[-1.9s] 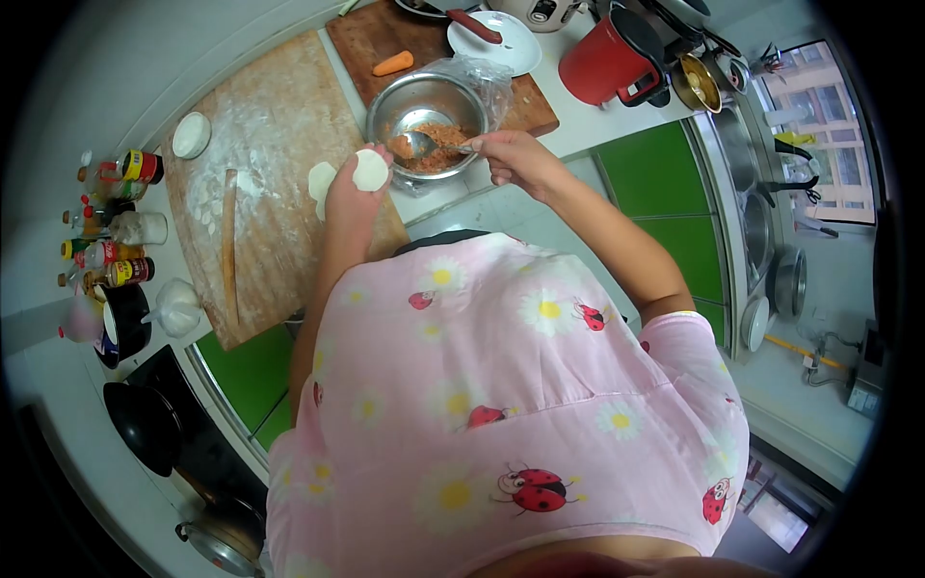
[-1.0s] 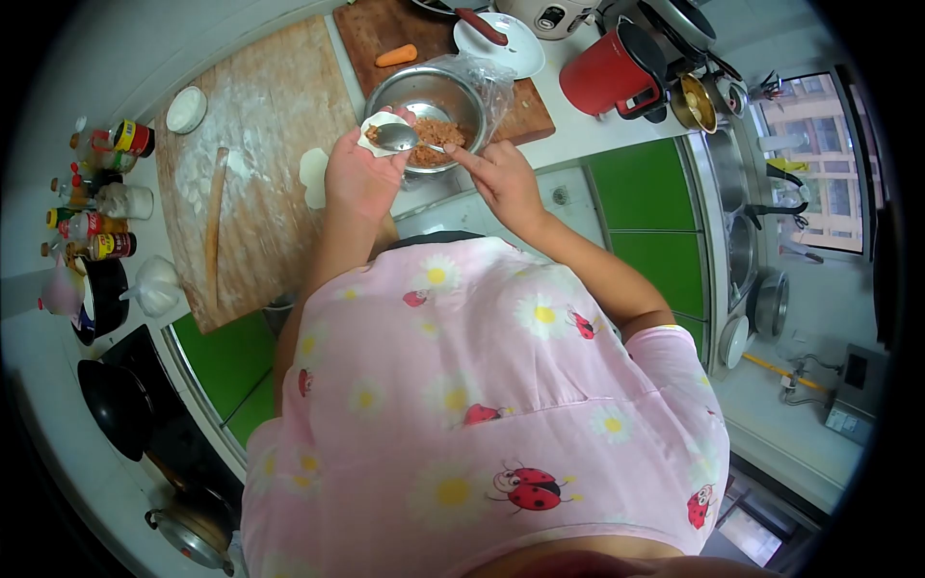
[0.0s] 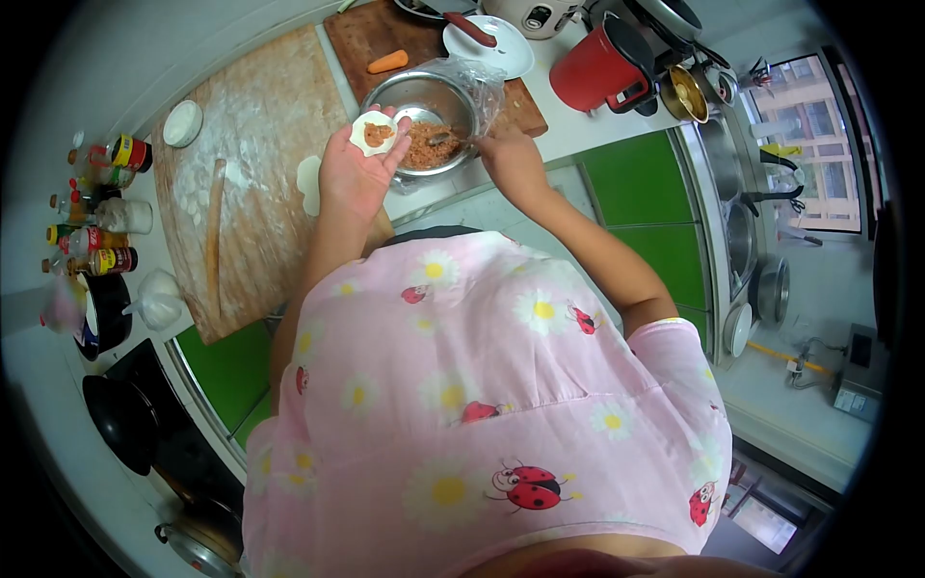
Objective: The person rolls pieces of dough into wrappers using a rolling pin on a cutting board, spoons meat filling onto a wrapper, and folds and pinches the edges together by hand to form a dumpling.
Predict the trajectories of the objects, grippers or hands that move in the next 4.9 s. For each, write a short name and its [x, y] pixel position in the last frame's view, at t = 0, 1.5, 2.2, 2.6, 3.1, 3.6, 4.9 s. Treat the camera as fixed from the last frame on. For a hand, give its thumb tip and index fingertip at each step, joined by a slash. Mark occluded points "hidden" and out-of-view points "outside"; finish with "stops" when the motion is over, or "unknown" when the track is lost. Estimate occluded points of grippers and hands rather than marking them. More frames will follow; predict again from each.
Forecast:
white dumpling wrapper: [374, 133] [418, 130] [425, 125] [426, 123] [416, 124] [405, 133] [393, 107]
left hand: [350, 126]/[378, 110] [428, 136]/[434, 113] [434, 140]/[436, 118] [420, 136]/[414, 145] [426, 128]/[414, 120] [427, 132]/[411, 114] [382, 111]/[385, 98]
right hand: [483, 153]/[472, 139] [432, 126]/[431, 115] [441, 122]/[440, 116] [443, 117]/[440, 109] [431, 117]/[427, 110] [426, 129]/[414, 122] [396, 108]/[390, 99]

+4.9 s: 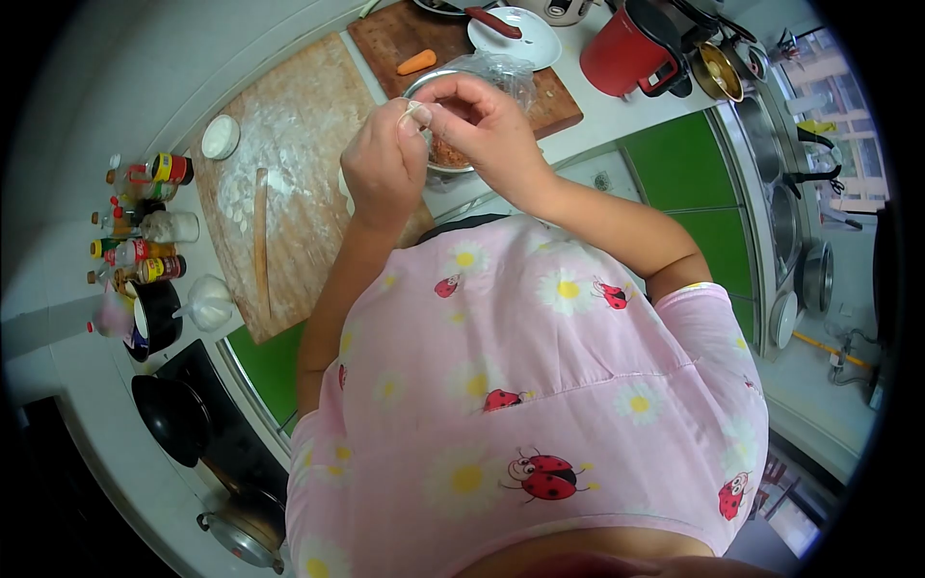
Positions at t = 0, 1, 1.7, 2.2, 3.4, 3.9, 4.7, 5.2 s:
metal spoon: [484, 137] [484, 137] [484, 137] [484, 137] [484, 137] [484, 137] [479, 135] [465, 134]
white dumpling wrapper: [416, 113] [428, 131] [413, 142] [416, 130] [340, 118] stops
left hand: [406, 117]/[408, 104] [436, 125]/[436, 104] [432, 135]/[432, 114] [431, 127]/[438, 109] [348, 120]/[346, 118] [348, 115]/[344, 105] [349, 187]/[345, 185] [349, 190]/[346, 186]
right hand: [419, 114]/[413, 106] [450, 120]/[453, 111] [431, 141]/[428, 123] [439, 97]/[422, 79] [486, 109]/[487, 82] [511, 144]/[512, 115] [499, 145]/[489, 126] [474, 137]/[469, 132]

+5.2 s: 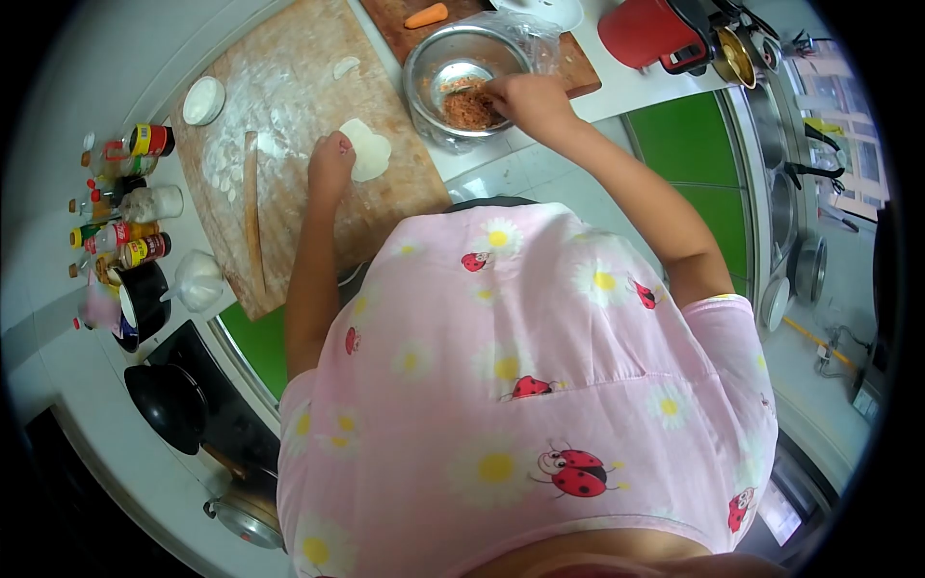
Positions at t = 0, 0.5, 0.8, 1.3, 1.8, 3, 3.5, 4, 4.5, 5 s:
metal spoon: [484, 95] [490, 116] [497, 106] [498, 116] [475, 115] [473, 101] [468, 104] [471, 90] [487, 84] [481, 90]
white dumpling wrapper: [366, 150] [367, 152] [371, 151] [395, 141] [420, 134] [439, 101] [435, 99] [435, 97] stops
left hand: [349, 152]/[346, 147] [357, 151]/[349, 150] [355, 153]/[350, 150] [373, 143]/[381, 130] [402, 136]/[413, 121] [403, 90]/[435, 77] [405, 87]/[428, 74] [410, 80]/[428, 69] [411, 76]/[429, 65] [413, 73]/[431, 63]
right hand: [496, 100]/[490, 94] [507, 118]/[500, 116] [525, 111]/[516, 106] [524, 115]/[521, 115] [498, 110]/[495, 112] [530, 131]/[509, 111] [527, 131]/[506, 111] [535, 127]/[516, 105] [545, 124]/[529, 100] [541, 131]/[523, 104]

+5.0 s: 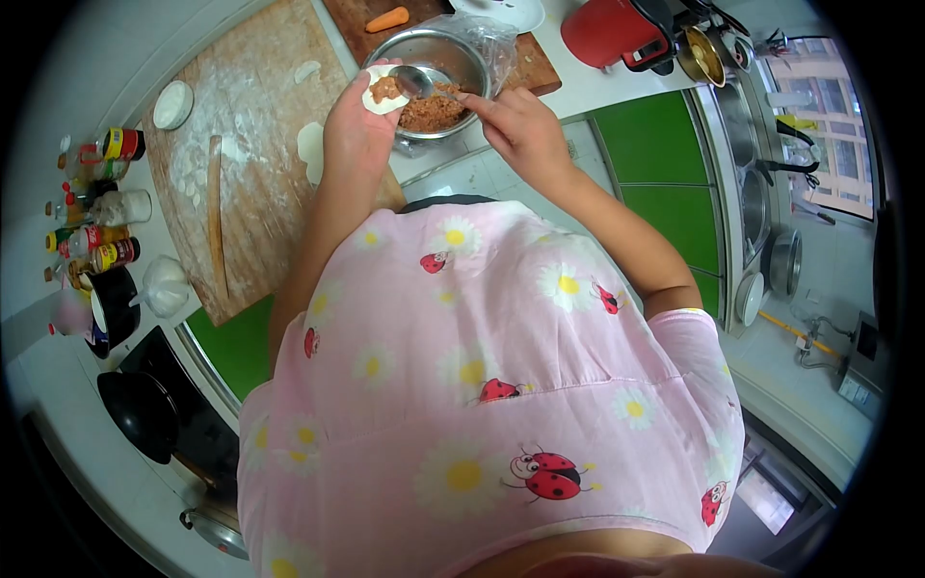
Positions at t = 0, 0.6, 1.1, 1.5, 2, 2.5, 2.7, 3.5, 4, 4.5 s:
metal spoon: [428, 87] [460, 107] [464, 111] [454, 82] [447, 89] [460, 110] stops
white dumpling wrapper: [384, 90] [378, 88] [391, 86] [385, 87] [382, 85] [385, 86] [405, 84] [417, 86] [412, 100] [423, 98]
left hand: [362, 73]/[381, 64] [355, 74]/[373, 65] [370, 68]/[388, 61] [362, 73]/[379, 65] [360, 73]/[377, 64] [360, 72]/[383, 62] [367, 69]/[405, 60] [387, 64]/[422, 57] [433, 102]/[435, 75] [426, 106]/[440, 77]
right hand: [489, 126]/[468, 99] [487, 125]/[479, 110] [483, 127]/[482, 117] [504, 113]/[494, 92] [501, 122]/[489, 99] [485, 125]/[482, 109] [457, 112]/[454, 87] [438, 96]/[443, 83] [428, 98]/[432, 85] [436, 101]/[435, 72]

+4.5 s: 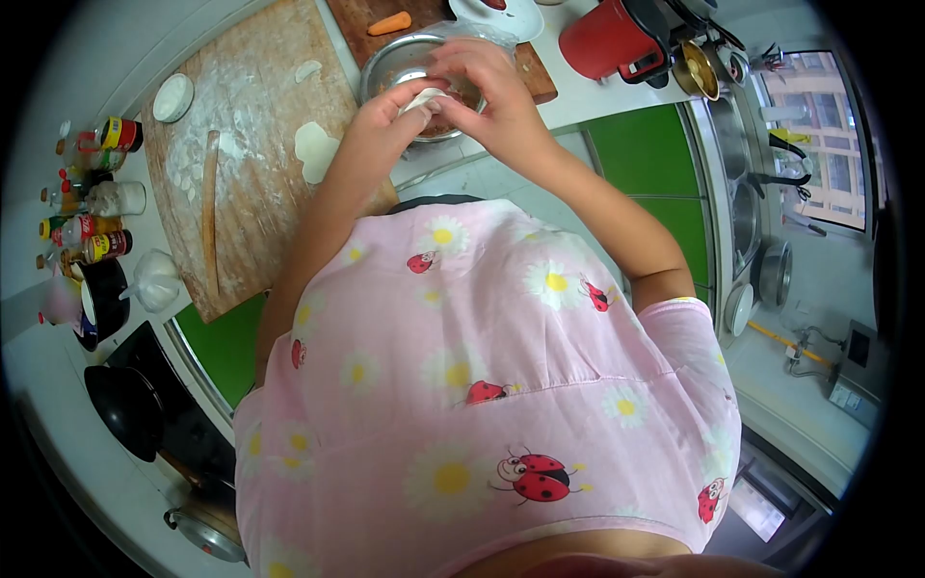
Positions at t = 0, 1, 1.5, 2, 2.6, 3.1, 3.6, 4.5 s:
white dumpling wrapper: [425, 100] [434, 87] [429, 92] [414, 96] [402, 107] [404, 103] [384, 87] [384, 89]
left hand: [427, 108]/[441, 81] [435, 104]/[426, 102] [427, 104]/[403, 112] [418, 108]/[397, 100] [427, 107]/[413, 61] [421, 102]/[410, 67] [355, 87]/[371, 77] [376, 93]/[375, 78]
right hand: [438, 103]/[438, 75] [456, 82]/[454, 71] [445, 85]/[446, 73] [434, 86]/[431, 75] [428, 99]/[416, 93] [419, 94]/[414, 86] [426, 68]/[396, 66] [404, 99]/[407, 86]

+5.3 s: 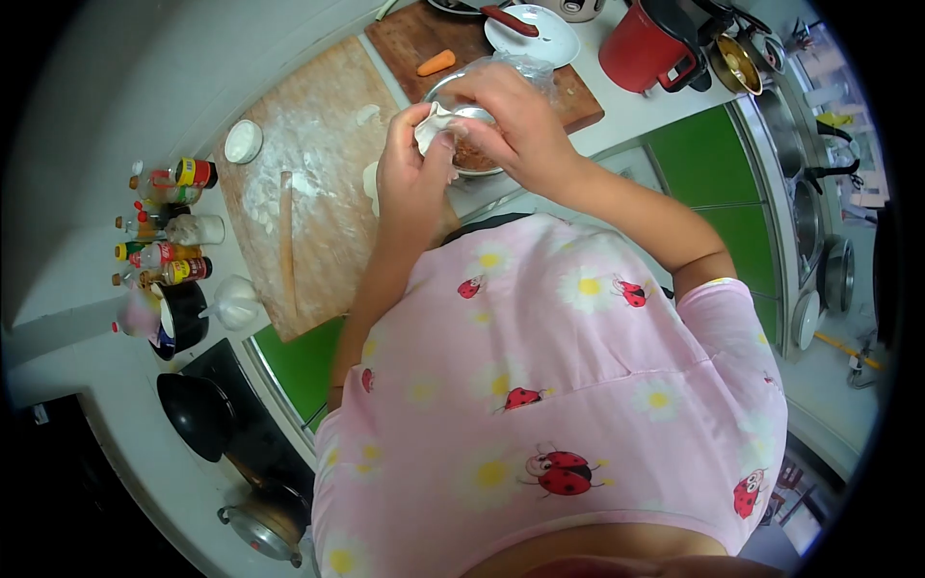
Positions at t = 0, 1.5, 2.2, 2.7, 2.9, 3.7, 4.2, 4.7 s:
white dumpling wrapper: [434, 126] [445, 119] [457, 124] [457, 133] [460, 135] [435, 118] [430, 126] [376, 131]
left hand: [445, 129]/[436, 108] [452, 122]/[462, 107] [441, 111]/[471, 128] [436, 114]/[471, 135] [441, 114]/[474, 134] [438, 118]/[447, 106] [434, 132]/[428, 110] [377, 132]/[372, 125]
right hand: [453, 126]/[454, 104] [449, 112]/[435, 102] [453, 97]/[417, 117] [451, 109]/[411, 126] [454, 112]/[413, 124] [451, 106]/[452, 100] [446, 118]/[439, 103] [525, 124]/[521, 97]

